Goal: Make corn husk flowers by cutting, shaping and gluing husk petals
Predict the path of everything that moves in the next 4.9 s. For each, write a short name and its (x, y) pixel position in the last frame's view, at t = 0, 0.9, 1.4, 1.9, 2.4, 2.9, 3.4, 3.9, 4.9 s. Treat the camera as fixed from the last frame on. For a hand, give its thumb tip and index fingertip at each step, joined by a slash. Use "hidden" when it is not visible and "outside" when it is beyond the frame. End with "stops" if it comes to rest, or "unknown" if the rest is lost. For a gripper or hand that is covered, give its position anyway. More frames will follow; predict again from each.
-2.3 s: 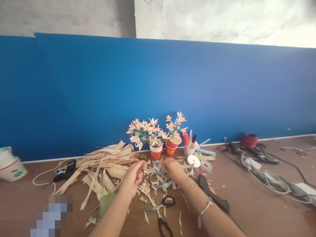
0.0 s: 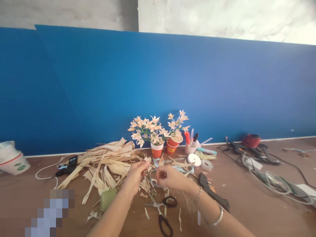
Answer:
left hand: (151, 162)/(149, 164) (151, 163)/(152, 165) (153, 164)/(154, 166) (153, 164)/(155, 165) (152, 164)/(153, 163) (153, 164)/(154, 165) (154, 165)/(154, 165) (155, 166)/(156, 165) (155, 165)/(156, 167)
right hand: (161, 183)/(158, 184) (155, 172)/(154, 172) (155, 172)/(154, 172) (155, 172)/(155, 173) (155, 171)/(154, 174) (155, 172)/(155, 174) (156, 173)/(155, 174) (156, 171)/(156, 174) (155, 170)/(156, 173)

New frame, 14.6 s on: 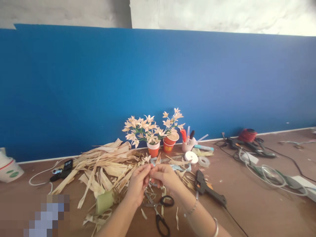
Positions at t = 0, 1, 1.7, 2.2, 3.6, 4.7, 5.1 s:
small corn husk flower: (147, 160) (154, 162) (155, 162) (156, 166) stops
black hot glue gun: (203, 185) (203, 185) (203, 185) (202, 186) (175, 176) stops
left hand: (151, 166)/(153, 167) (158, 171)/(156, 173) (157, 170)/(155, 174) (157, 171)/(155, 174) (159, 175)/(157, 177) stops
right hand: (149, 173)/(152, 178) (154, 168)/(154, 170) (153, 168)/(154, 171) (208, 185)/(203, 181) (168, 179)/(169, 177) stops

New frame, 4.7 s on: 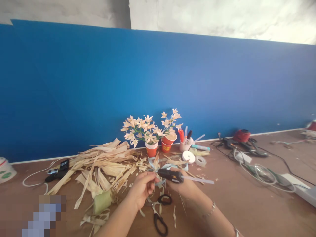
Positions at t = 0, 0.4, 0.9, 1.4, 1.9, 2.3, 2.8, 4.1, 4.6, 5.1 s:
small corn husk flower: (155, 167) (155, 167) (155, 167) (155, 167) (155, 167) (155, 167) (155, 167) (155, 167) (151, 164) (146, 158)
black hot glue gun: (173, 176) (173, 175) (173, 176) (174, 175) (174, 176) (174, 176) (174, 177) (175, 177) (179, 184) (198, 180)
left hand: (157, 174)/(155, 176) (158, 174)/(155, 177) (157, 174)/(155, 176) (157, 174)/(155, 176) (157, 175)/(155, 177) (157, 175)/(155, 177) (157, 175)/(155, 176) (156, 174)/(155, 178) (155, 172)/(154, 175) (149, 164)/(147, 167)
right hand: (167, 179)/(166, 179) (167, 180)/(166, 178) (169, 181)/(166, 179) (169, 181)/(167, 179) (169, 181)/(167, 180) (170, 181)/(167, 180) (170, 181)/(168, 181) (168, 180)/(170, 182) (177, 184)/(179, 185) (205, 189)/(203, 184)

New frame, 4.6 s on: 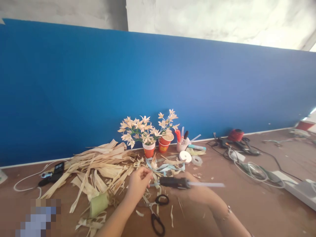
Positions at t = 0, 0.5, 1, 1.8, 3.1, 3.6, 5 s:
small corn husk flower: (149, 165) (144, 159) (146, 160) (143, 161) (149, 163) stops
black hot glue gun: (176, 183) (195, 179) (194, 182) stops
light blue ribbon strip: (165, 167) (165, 167) (163, 168) (148, 167) (151, 170) (151, 169) (149, 166)
left hand: (153, 173)/(151, 176) (147, 165)/(145, 168) (147, 166)/(146, 169) (146, 165)/(145, 167) (151, 170)/(149, 172) (151, 170)/(149, 172) (154, 170)/(152, 175)
right hand: (175, 183)/(176, 184) (202, 188)/(200, 183) (166, 172)/(170, 181) (152, 164)/(151, 170) (151, 170)/(155, 165) (151, 166)/(156, 165) (152, 167)/(152, 171)

